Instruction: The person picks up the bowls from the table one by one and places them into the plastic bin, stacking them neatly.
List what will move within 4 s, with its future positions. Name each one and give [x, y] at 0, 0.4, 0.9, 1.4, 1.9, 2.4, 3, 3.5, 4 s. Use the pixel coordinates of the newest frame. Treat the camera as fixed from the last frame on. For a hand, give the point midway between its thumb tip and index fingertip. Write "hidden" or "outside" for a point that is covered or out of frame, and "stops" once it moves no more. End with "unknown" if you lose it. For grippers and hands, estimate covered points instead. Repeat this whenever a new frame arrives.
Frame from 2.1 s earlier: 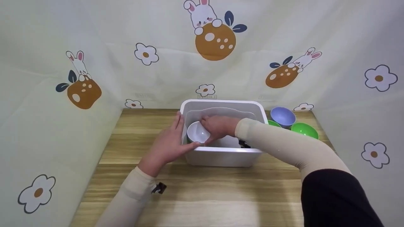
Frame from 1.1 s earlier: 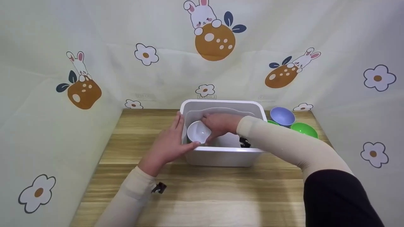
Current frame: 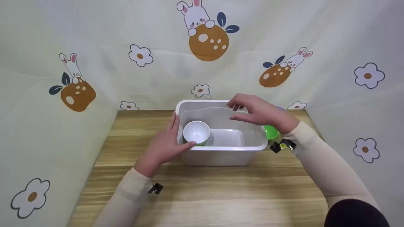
right hand: [226, 116] [249, 117] [272, 121] [285, 125] [294, 126] [299, 128] [299, 131] [298, 132] [297, 134]

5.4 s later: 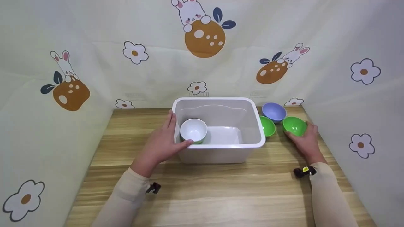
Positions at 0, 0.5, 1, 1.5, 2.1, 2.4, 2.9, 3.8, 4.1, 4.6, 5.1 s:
green bowl: [295, 126] [296, 126] [296, 125] [295, 123] [293, 118] [290, 117] [287, 114] [281, 108] [277, 106] [269, 104] [260, 104]
right hand: [294, 128] [295, 128] [295, 127] [295, 125] [292, 121] [289, 118] [286, 116] [280, 110] [276, 108] [267, 106] [258, 105]

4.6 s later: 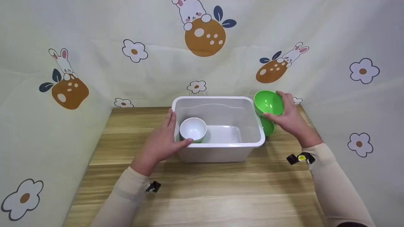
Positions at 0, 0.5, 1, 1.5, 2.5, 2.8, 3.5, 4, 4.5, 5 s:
green bowl: [269, 103] [260, 103] [252, 102] [242, 103] [224, 105] [218, 105] [204, 107] [199, 109] [195, 115] [193, 118]
right hand: [267, 105] [258, 105] [250, 105] [241, 106] [222, 108] [216, 108] [202, 111] [198, 112] [194, 118] [191, 121]

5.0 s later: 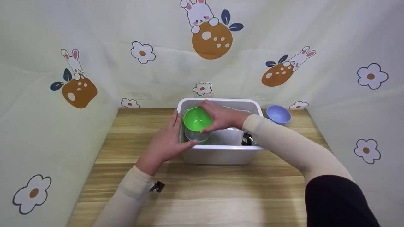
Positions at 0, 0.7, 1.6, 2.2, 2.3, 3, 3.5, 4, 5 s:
green bowl: [198, 119] [197, 126] [196, 128] stops
right hand: [196, 123] [194, 128] [195, 129] [195, 131] [196, 131] [195, 131] [199, 129] [214, 116] [268, 115]

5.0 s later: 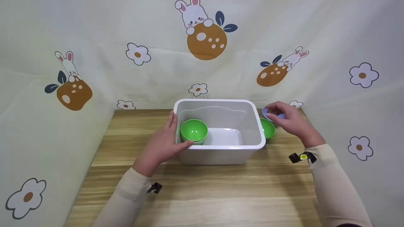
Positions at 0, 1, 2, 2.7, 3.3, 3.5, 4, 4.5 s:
blue bowl: [274, 114] [274, 114] [275, 113] [275, 113] [277, 113] [278, 113] [281, 111] [282, 110]
right hand: [263, 114] [281, 115] [276, 115] [275, 115] [277, 114] [278, 114] [281, 113] [282, 111]

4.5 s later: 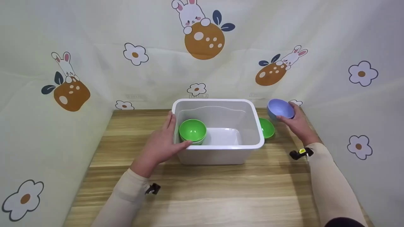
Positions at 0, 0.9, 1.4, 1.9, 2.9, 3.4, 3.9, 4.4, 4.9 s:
blue bowl: [280, 109] [279, 105] [276, 103] [268, 102] [251, 105] [243, 106] [232, 109] [222, 111] [215, 111]
right hand: [281, 110] [280, 105] [276, 103] [268, 103] [251, 107] [243, 108] [232, 111] [222, 112] [214, 112]

